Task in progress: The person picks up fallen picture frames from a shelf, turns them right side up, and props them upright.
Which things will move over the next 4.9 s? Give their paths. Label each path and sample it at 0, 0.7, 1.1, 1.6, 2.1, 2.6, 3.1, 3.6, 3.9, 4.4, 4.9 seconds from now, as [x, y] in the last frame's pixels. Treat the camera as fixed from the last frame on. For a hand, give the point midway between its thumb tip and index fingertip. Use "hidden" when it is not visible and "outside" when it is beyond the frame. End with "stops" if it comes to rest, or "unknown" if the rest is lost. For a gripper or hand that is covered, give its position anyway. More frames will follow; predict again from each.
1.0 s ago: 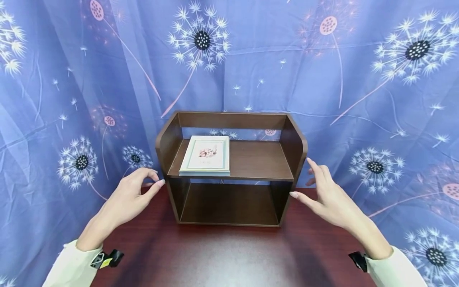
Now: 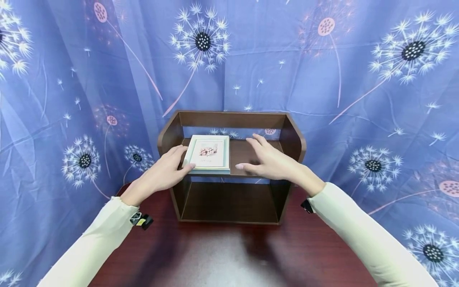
white and light blue picture frame: [207, 153] [209, 153] [208, 153] [208, 153] [208, 148] [211, 139] [210, 135] [208, 133] stops
left hand: [194, 157] [199, 152] [192, 158] [190, 162] [190, 153] [192, 142] [190, 138] [188, 136] [187, 138] stops
right hand: [245, 152] [232, 142] [229, 151] [227, 154] [229, 144] [233, 131] [234, 126] [232, 126] [231, 129] [231, 134] [231, 138]

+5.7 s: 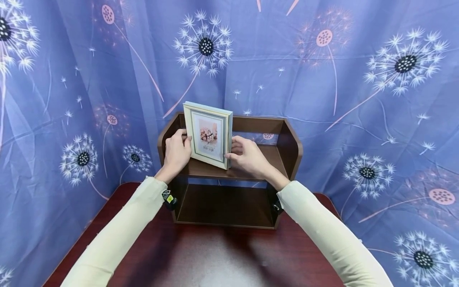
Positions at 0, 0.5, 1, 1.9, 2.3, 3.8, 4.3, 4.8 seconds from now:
left hand: [192, 133] [195, 127] [203, 124] [208, 126] [199, 119] [210, 116] [211, 116] [229, 118]
right hand: [226, 149] [219, 155] [213, 157] [207, 157] [206, 157] [217, 147] [222, 146] [235, 148]

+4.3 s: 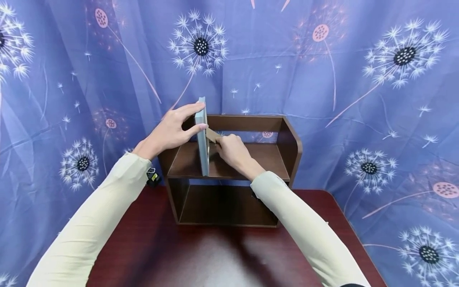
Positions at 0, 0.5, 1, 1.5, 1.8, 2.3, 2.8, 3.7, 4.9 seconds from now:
white and light blue picture frame: [203, 137] [212, 138] [221, 141] [223, 141] [224, 141] [225, 140] [225, 139] [225, 140] [219, 140]
left hand: [207, 116] [226, 118] [243, 122] [248, 126] [249, 127] [226, 111] [218, 128] [213, 134] [199, 143]
right hand: [220, 146] [234, 147] [244, 152] [243, 154] [243, 155] [248, 149] [251, 127] [250, 128] [247, 115]

